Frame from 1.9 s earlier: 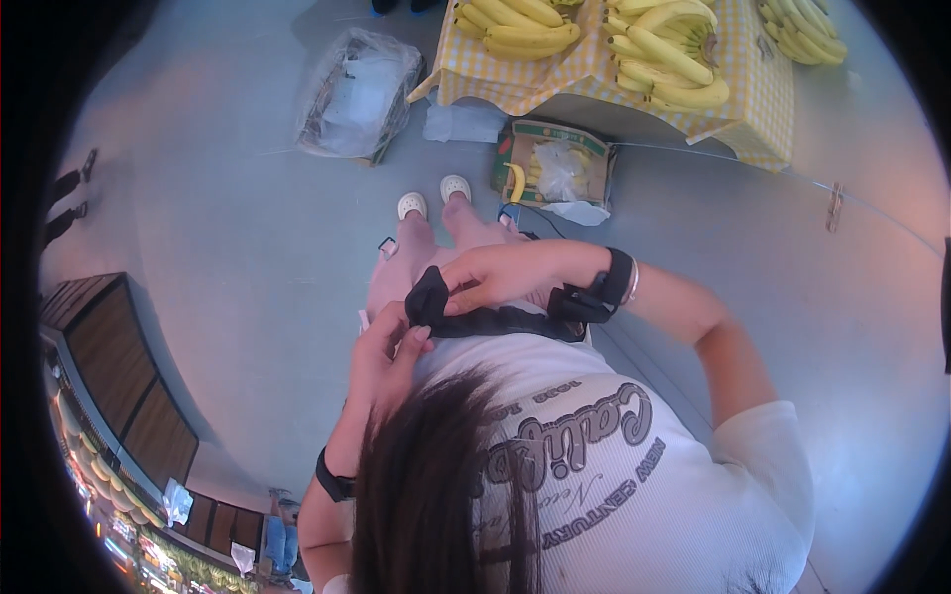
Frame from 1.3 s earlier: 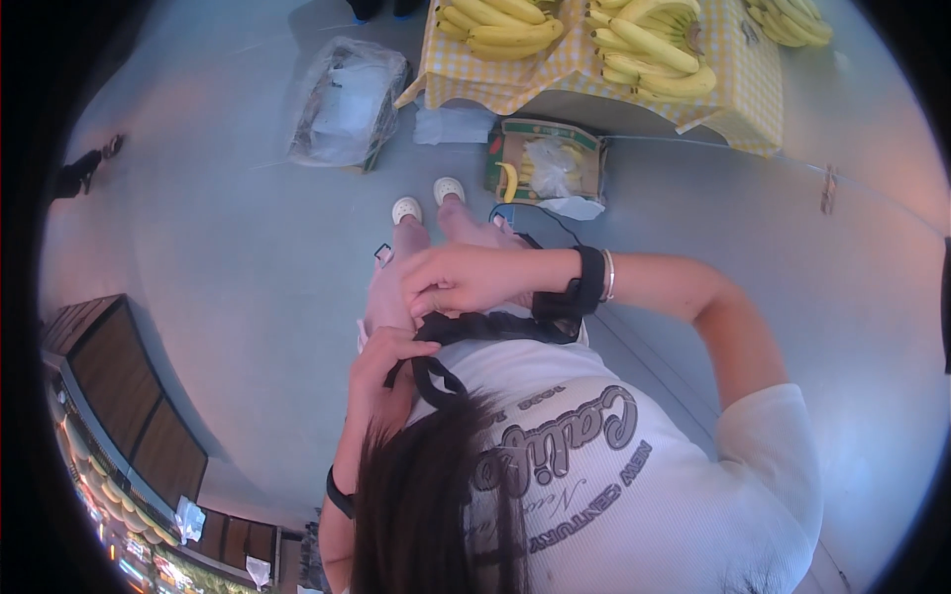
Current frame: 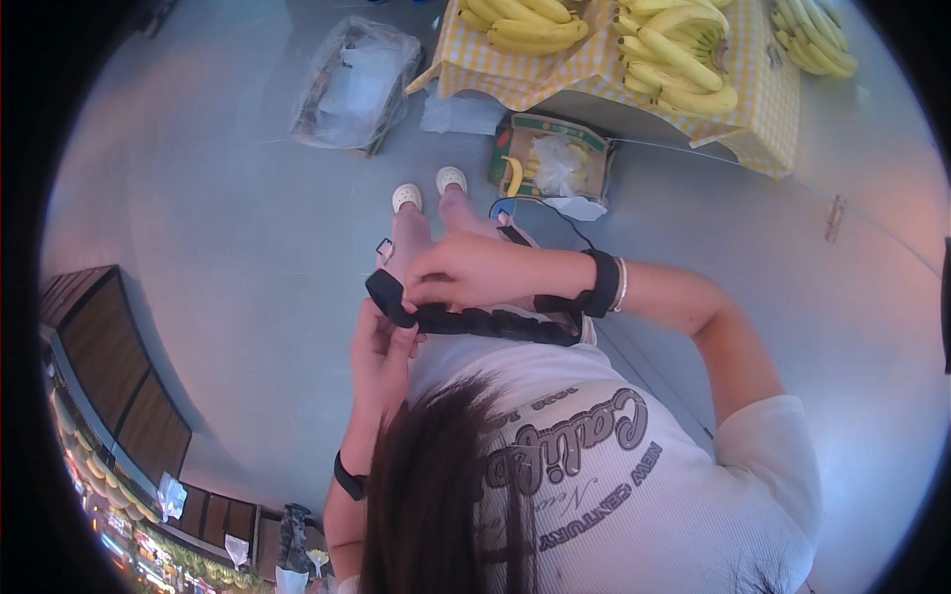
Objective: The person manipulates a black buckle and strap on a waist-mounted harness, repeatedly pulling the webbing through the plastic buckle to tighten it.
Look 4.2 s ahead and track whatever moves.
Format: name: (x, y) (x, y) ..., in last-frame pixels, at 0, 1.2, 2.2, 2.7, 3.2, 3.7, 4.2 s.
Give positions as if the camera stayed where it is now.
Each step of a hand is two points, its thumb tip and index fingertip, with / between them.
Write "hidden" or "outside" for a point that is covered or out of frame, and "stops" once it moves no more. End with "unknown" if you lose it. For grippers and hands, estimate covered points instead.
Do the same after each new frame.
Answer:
black webbing strap with buckle: (407, 312) (438, 311) (419, 317) (420, 332) (450, 324) (458, 321) (434, 300)
left hand: (414, 320)/(407, 308) (422, 333)/(422, 314) (420, 321)/(414, 318) (421, 349)/(412, 349) (453, 331)/(457, 323) (454, 332)/(447, 297) (420, 302)/(420, 281)
right hand: (420, 306)/(418, 308) (410, 303)/(417, 303) (418, 304)/(405, 296) (406, 305)/(389, 297) (427, 305)/(407, 271) (429, 292)/(404, 253) (468, 306)/(462, 283)

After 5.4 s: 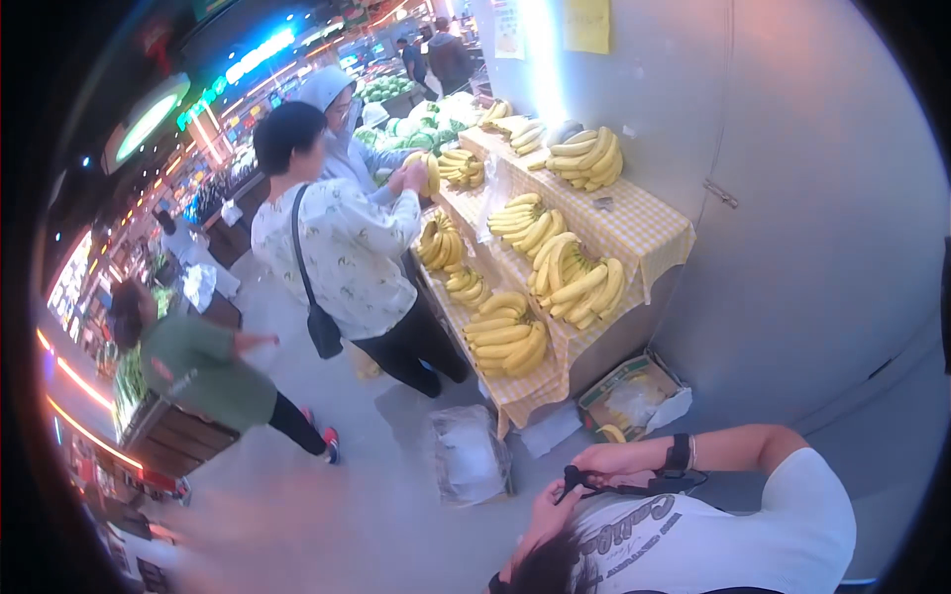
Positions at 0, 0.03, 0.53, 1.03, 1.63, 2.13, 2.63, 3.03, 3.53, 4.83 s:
black webbing strap with buckle: (572, 478) (572, 480) (552, 513) (580, 476) (564, 490) (545, 480) (548, 455) (547, 459) (552, 479) (541, 484)
left hand: (580, 488)/(578, 484) (577, 488)/(576, 485) (553, 523)/(553, 519) (576, 478)/(571, 469) (554, 490)/(553, 487) (546, 481)/(551, 474) (543, 469)/(546, 472) (553, 463)/(552, 462) (559, 489)/(553, 487) (552, 501)/(544, 501)
right hand: (574, 469)/(575, 482) (571, 470)/(572, 482) (549, 507)/(545, 505) (562, 465)/(556, 459) (543, 478)/(543, 470) (537, 468)/(523, 463) (544, 425)/(540, 418) (535, 438)/(534, 432) (541, 446)/(539, 448) (529, 454)/(530, 459)

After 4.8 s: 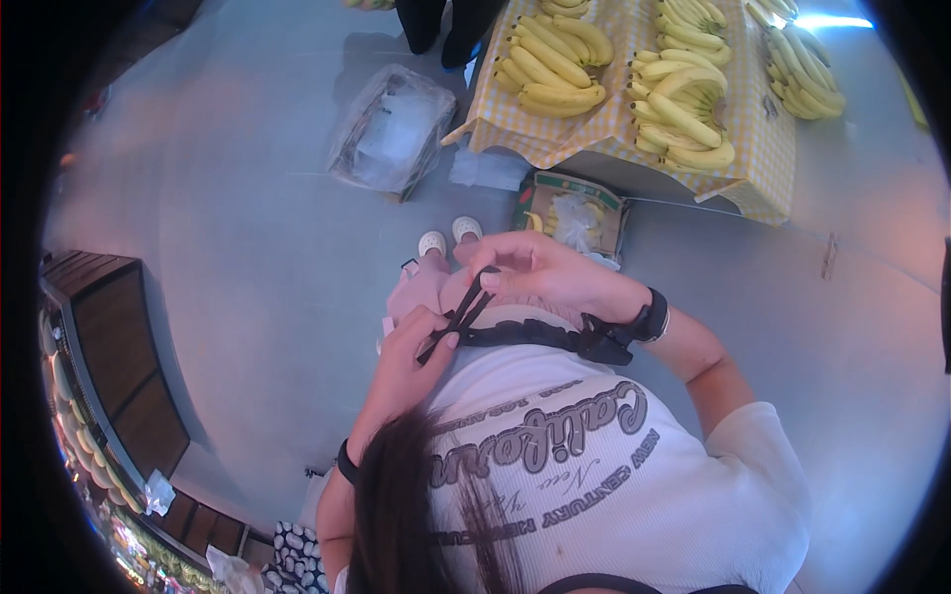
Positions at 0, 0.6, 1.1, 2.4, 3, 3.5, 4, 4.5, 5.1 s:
black webbing strap with buckle: (461, 321) (444, 337) (431, 329) (458, 321) (468, 338) (468, 334) (476, 338) (467, 336) (484, 320)
left hand: (452, 338)/(444, 331) (442, 348)/(442, 341) (432, 338)/(429, 340) (452, 298)/(456, 300) (461, 319)/(462, 325) (461, 310)/(462, 322) (471, 318)/(478, 319) (461, 322)/(468, 322) (480, 300)/(486, 305)
right hand: (483, 285)/(478, 287) (455, 305)/(447, 304) (458, 326)/(454, 310) (461, 328)/(470, 313) (450, 340)/(468, 338) (438, 306)/(451, 314) (474, 343)/(482, 334) (486, 336)/(497, 343) (505, 328)/(510, 317)

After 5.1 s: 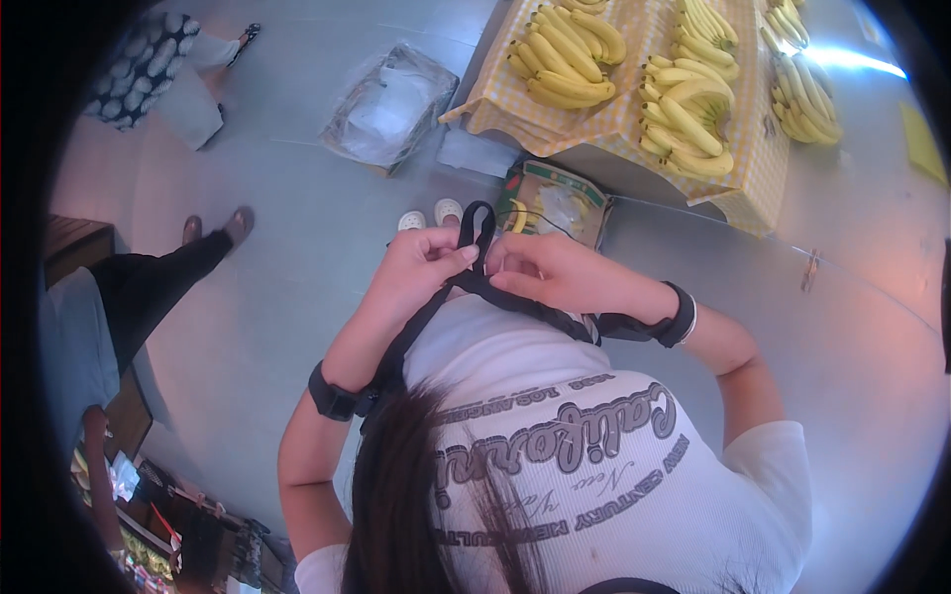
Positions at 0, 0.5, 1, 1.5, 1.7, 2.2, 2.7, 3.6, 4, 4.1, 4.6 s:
black webbing strap with buckle: (474, 273) (477, 260) (464, 261) (461, 244) (493, 254) (484, 246) (497, 255) (502, 246) (516, 269) (512, 270) (497, 301)
left hand: (472, 251)/(477, 258) (468, 257)/(480, 259) (452, 288)/(466, 255) (449, 236)/(460, 238) (468, 259)/(474, 254) (455, 245)/(467, 264) (474, 269)/(473, 283) (541, 314)/(534, 302) (524, 280)/(507, 283) (519, 275)/(505, 279) (480, 291)/(490, 286)
right hand: (499, 282)/(504, 272) (478, 220)/(479, 222) (482, 209)/(481, 213) (500, 241)/(499, 244) (506, 227)/(490, 215) (509, 204)/(497, 218) (516, 198)/(505, 214) (488, 221)/(482, 240) (532, 270)/(535, 256) (519, 291)/(529, 275) (558, 282)/(554, 291)

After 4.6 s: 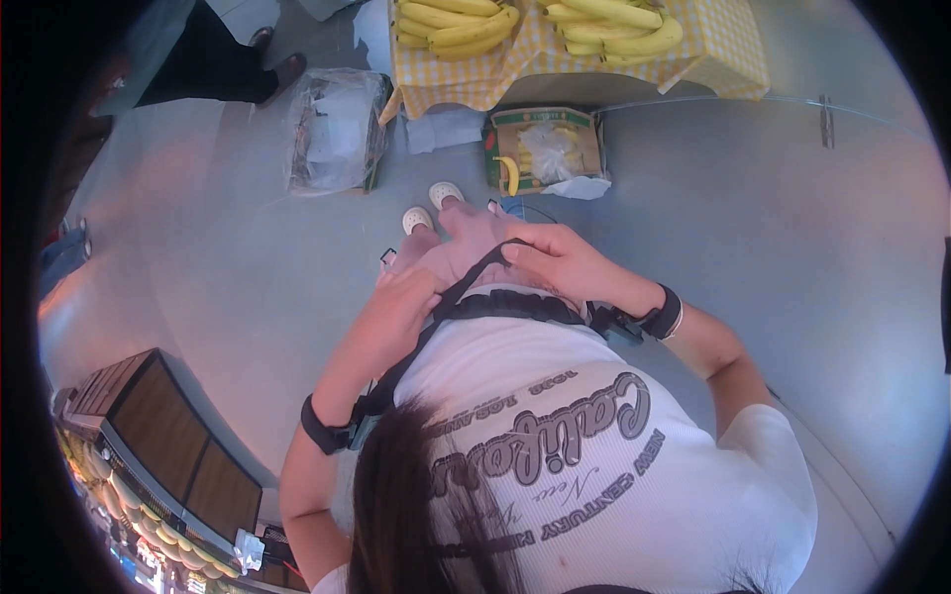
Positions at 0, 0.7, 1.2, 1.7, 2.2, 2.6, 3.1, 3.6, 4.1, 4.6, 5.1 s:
black webbing strap with buckle: (453, 297) (468, 350) (455, 340) (443, 326) (422, 329) (432, 321) (454, 320) (468, 286) (495, 290) (516, 257) (488, 238)
left hand: (433, 294)/(441, 286) (445, 362)/(427, 358) (450, 350)/(438, 339) (436, 326)/(445, 326) (417, 308)/(433, 309) (430, 301)/(442, 304) (457, 301)/(471, 298) (473, 282)/(474, 275) (496, 268)/(502, 269) (507, 256)/(509, 253) (486, 236)/(471, 231)
right hand: (508, 252)/(511, 261) (541, 347)/(534, 356) (478, 356)/(470, 341) (454, 324)/(455, 314) (446, 330)/(452, 317) (455, 311)/(458, 296) (468, 321)/(459, 290) (479, 274)/(484, 262) (516, 290)/(520, 266) (527, 264)/(537, 252) (497, 247)/(500, 231)

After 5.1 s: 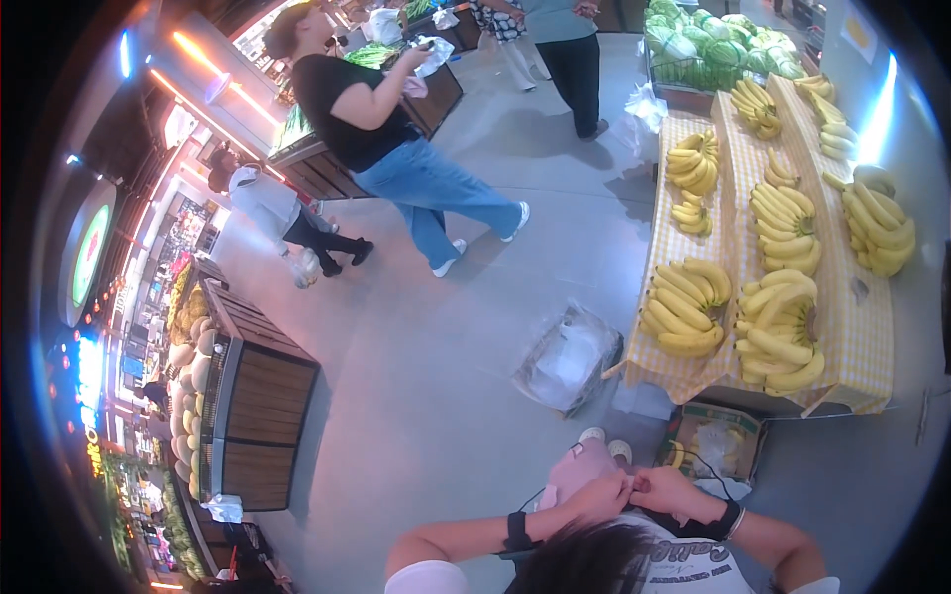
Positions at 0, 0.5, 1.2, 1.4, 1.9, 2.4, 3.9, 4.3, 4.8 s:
black webbing strap with buckle: (630, 492) (601, 506) (588, 515) (579, 524) (596, 501) (601, 485) (589, 495) (561, 482) (553, 471)
left hand: (630, 490)/(623, 483) (603, 511)/(598, 505) (587, 524)/(588, 514) (586, 531)/(581, 520) (587, 499)/(585, 494) (590, 482)/(591, 466) (568, 503)/(575, 496) (568, 485)/(568, 485) (557, 478)/(560, 481)
right hand: (632, 499)/(639, 491) (605, 512)/(614, 502) (584, 523)/(587, 515) (586, 521)/(588, 515) (590, 490)/(580, 495) (599, 466)/(585, 467) (558, 470)/(563, 482) (574, 492)/(571, 494) (560, 501)/(555, 500)

